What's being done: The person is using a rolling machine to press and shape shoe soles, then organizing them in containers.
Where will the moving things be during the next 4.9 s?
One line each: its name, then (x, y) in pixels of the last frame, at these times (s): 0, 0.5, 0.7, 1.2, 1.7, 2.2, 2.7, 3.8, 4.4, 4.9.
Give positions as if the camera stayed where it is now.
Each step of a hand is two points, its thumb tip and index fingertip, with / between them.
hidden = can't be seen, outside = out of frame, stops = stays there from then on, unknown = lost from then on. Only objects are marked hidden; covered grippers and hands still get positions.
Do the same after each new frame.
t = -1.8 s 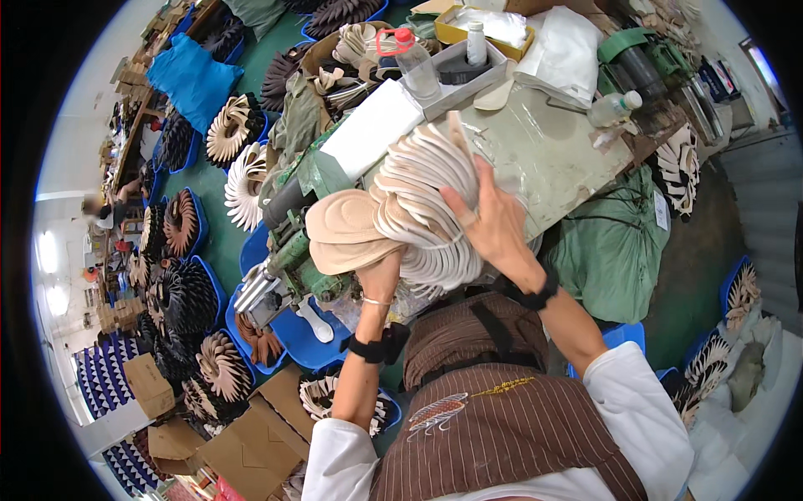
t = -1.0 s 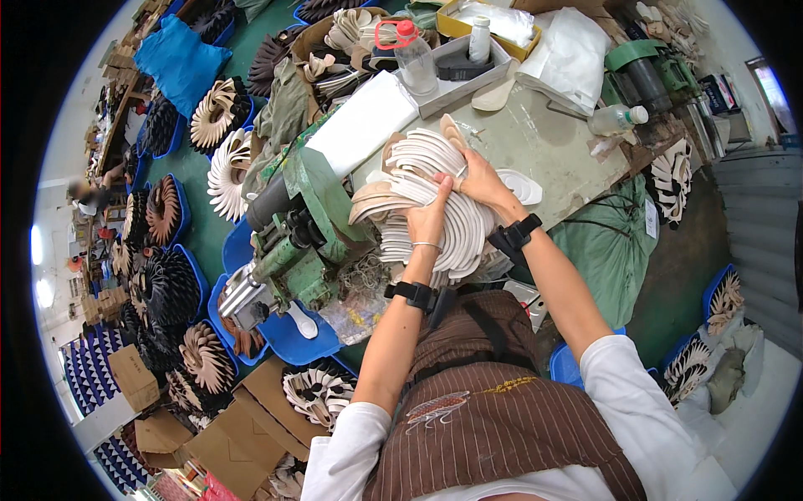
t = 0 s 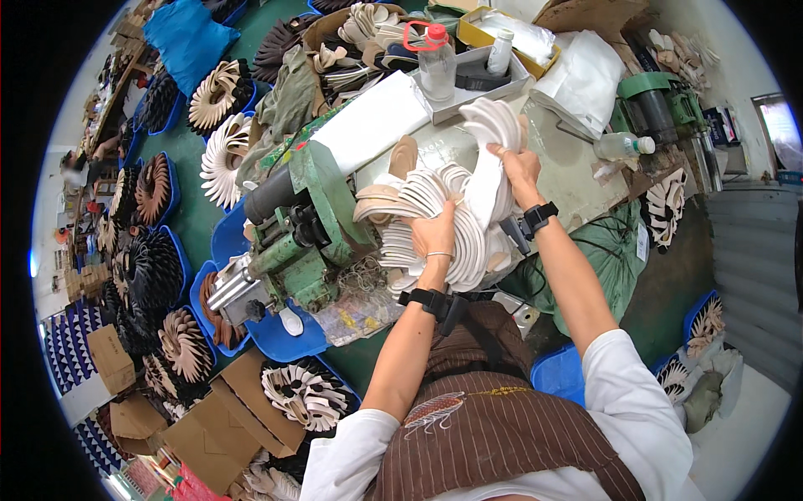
tied bundle of white and beige insoles: (409, 200) (414, 200) (418, 195) (430, 186) (431, 216) stops
fanned stack of beige insoles: (492, 150) (524, 155) (548, 149) (624, 182) (318, 333) (254, 379) (221, 380) (224, 347) (227, 348) (236, 353)
left hand: (448, 201)/(399, 214) (459, 208)/(406, 217) (463, 205)/(411, 213) (448, 175)/(404, 200) (364, 362)/(343, 317) (285, 400)/(273, 380) (215, 398)/(225, 365) (238, 361)/(232, 344) (249, 370)/(243, 353) (257, 374)/(244, 355)
right hand: (491, 150)/(507, 158) (549, 138)/(531, 137) (568, 137)/(552, 125) (624, 181)/(642, 159) (387, 385)/(355, 325) (285, 403)/(276, 376) (284, 353)/(283, 344) (242, 365)/(242, 349) (241, 364)/(243, 348) (258, 368)/(253, 345)

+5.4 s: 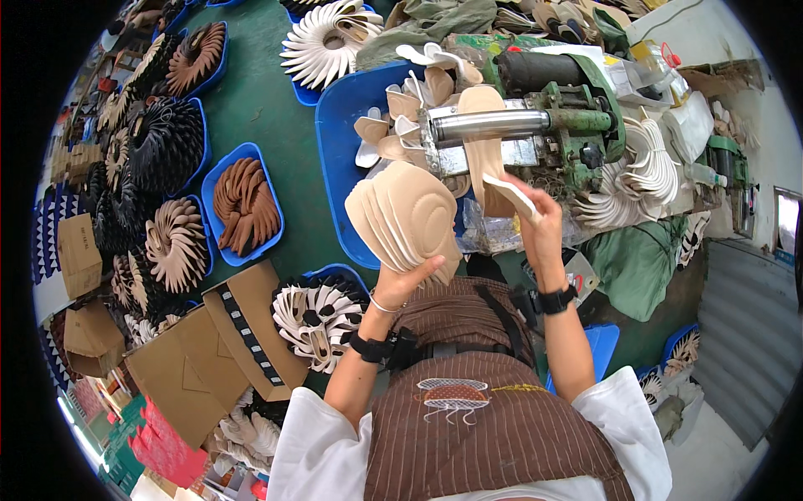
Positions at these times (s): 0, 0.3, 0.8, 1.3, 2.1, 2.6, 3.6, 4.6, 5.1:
fanned stack of beige insoles: (404, 220) (417, 227) (405, 212) (405, 211) (425, 210) (422, 212) (425, 210) (409, 222) (410, 235)
left hand: (439, 261)/(430, 222) (453, 261)/(442, 235) (445, 232)/(430, 204) (442, 222)/(432, 207) (449, 216)/(447, 207) (459, 221)/(437, 199) (457, 218)/(443, 201) (400, 205)/(417, 200) (404, 208)/(415, 192)
right hand: (515, 198)/(516, 187) (514, 169)/(511, 163) (494, 215)/(497, 215) (486, 223)/(486, 212) (492, 188)/(490, 184) (459, 241)/(461, 228) (451, 243)/(463, 216) (496, 208)/(502, 200) (494, 209)/(494, 193)

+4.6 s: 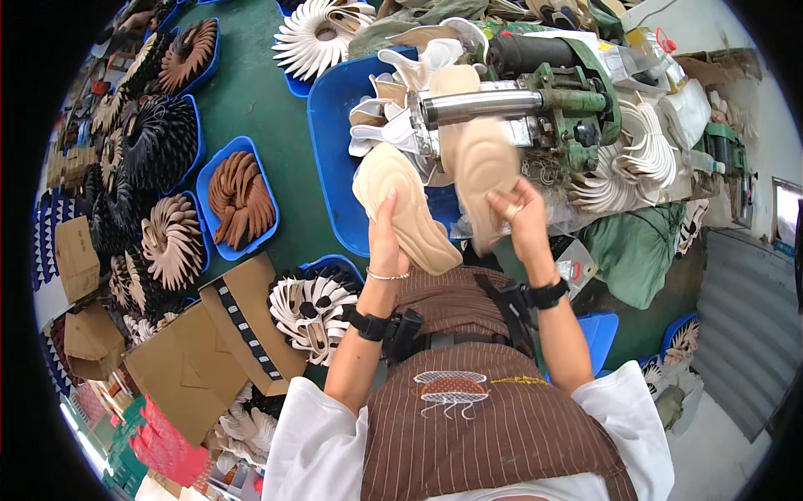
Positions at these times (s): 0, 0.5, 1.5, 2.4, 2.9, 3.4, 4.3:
tied bundle of white and beige insoles: (646, 148) (646, 148) (646, 148) (625, 155) (614, 153) (633, 154) (649, 128)
fanned stack of beige insoles: (401, 205) (403, 219) (579, 261) hidden hidden hidden hidden
left hand: (392, 189)/(410, 184) (397, 191)/(408, 175) (555, 283)/(556, 253) (632, 147)/(597, 123) (617, 143)/(590, 121) (631, 142)/(614, 128) (695, 164)/(688, 168)
right hand: (491, 191)/(497, 182) (488, 191)/(488, 176) (614, 256)/(608, 243) (650, 180)/(653, 169) (664, 151)/(661, 149) (660, 173)/(662, 171) (705, 206)/(715, 201)

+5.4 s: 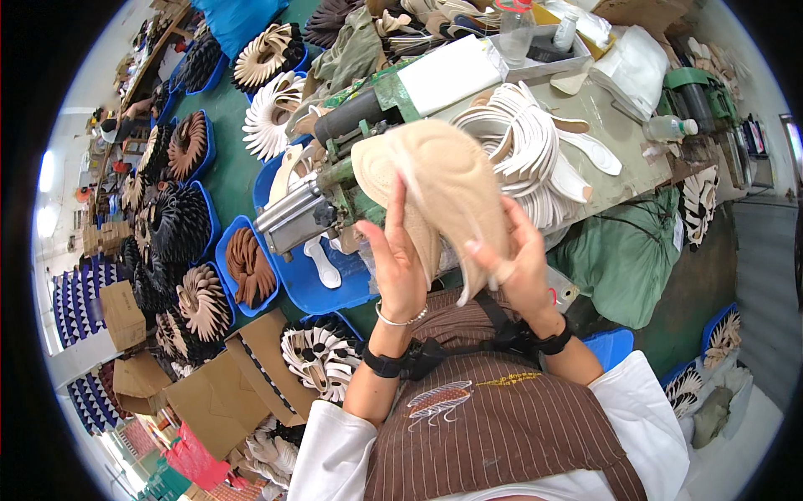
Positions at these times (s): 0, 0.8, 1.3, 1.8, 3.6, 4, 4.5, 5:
stack of beige insoles: (433, 200) (479, 157) (467, 136) (550, 177) (244, 349) (204, 316) (209, 288) (209, 221)
left hand: (355, 220)/(401, 178) (508, 179)/(487, 148) (509, 167)/(481, 129) (536, 189)/(550, 175) (237, 350)/(244, 339) (203, 318)/(205, 313) (208, 290)/(209, 285) (210, 225)/(214, 219)
right hand: (458, 251)/(478, 198) (563, 196)/(571, 163) (614, 143)/(606, 122) (571, 121)/(546, 118) (321, 301)/(321, 295) (259, 187)/(261, 166) (306, 241)/(319, 227) (310, 117)/(313, 101)

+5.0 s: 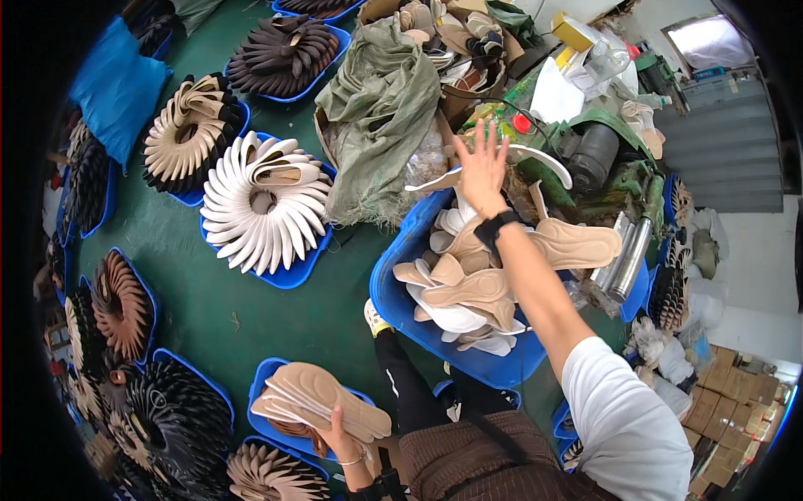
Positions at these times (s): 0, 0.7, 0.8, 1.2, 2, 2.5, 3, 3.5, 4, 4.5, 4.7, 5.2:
stack of beige insoles: (319, 403) (348, 274) (367, 258) (378, 248) (379, 231) (299, 335) (306, 325) (527, 369) (529, 484) (527, 468) (529, 454) (535, 462)
large blue plastic tub of insoles: (464, 286) (464, 286) (464, 286) (464, 286) (418, 298) (404, 320) (420, 336) (460, 390) (420, 485) (429, 468) (431, 465) (421, 470)
left hand: (336, 408)/(316, 396) (363, 296)/(355, 280) (381, 280)/(375, 267) (390, 269)/(381, 252) (385, 243)/(377, 232) (307, 343)/(293, 324) (310, 336)/(301, 304) (524, 387)/(524, 355) (525, 487)/(528, 479) (518, 474)/(520, 465) (521, 461)/(524, 450) (529, 472)/(527, 461)
right hand: (467, 161)/(460, 138) (481, 312)/(480, 299) (504, 307)/(512, 295) (526, 260)/(538, 262) (523, 356)/(531, 358) (519, 393)/(519, 388) (501, 439)/(500, 435) outside outside (391, 491)/(383, 483) (394, 486)/(388, 479) (391, 488)/(387, 477)

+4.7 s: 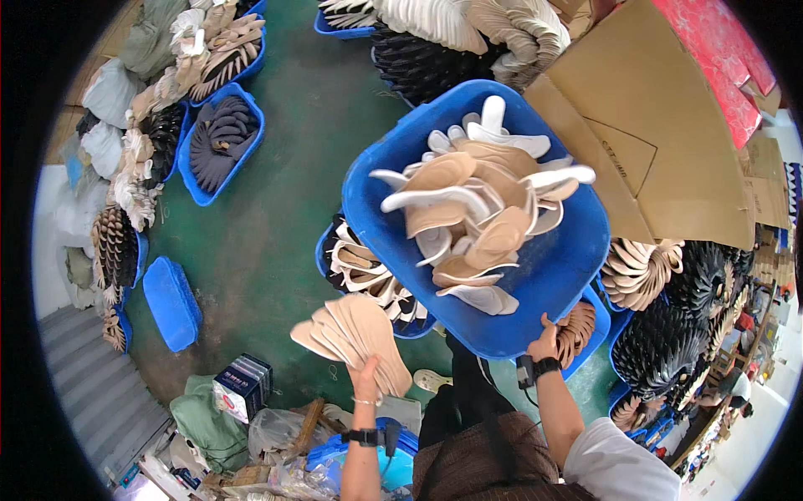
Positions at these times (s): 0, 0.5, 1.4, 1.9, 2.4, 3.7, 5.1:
stack of beige insoles: (356, 338) (367, 388) (291, 483) (233, 484) outside outside outside
large blue plastic tub of insoles: (477, 220) (491, 213) (501, 141) stops
small bunch of beige insoles: hidden hidden hidden (216, 475) (199, 448) (325, 496) hidden
left hand: (378, 355)/(362, 339) (388, 407)/(379, 389) (318, 488)/(301, 473) (235, 489)/(237, 471) outside/(237, 499) outside outside
right hand: (544, 314)/(543, 312) (550, 305)/(542, 310) (312, 491)/(303, 471) (224, 486)/(219, 471) (200, 449)/(197, 445) outside/(305, 496) outside

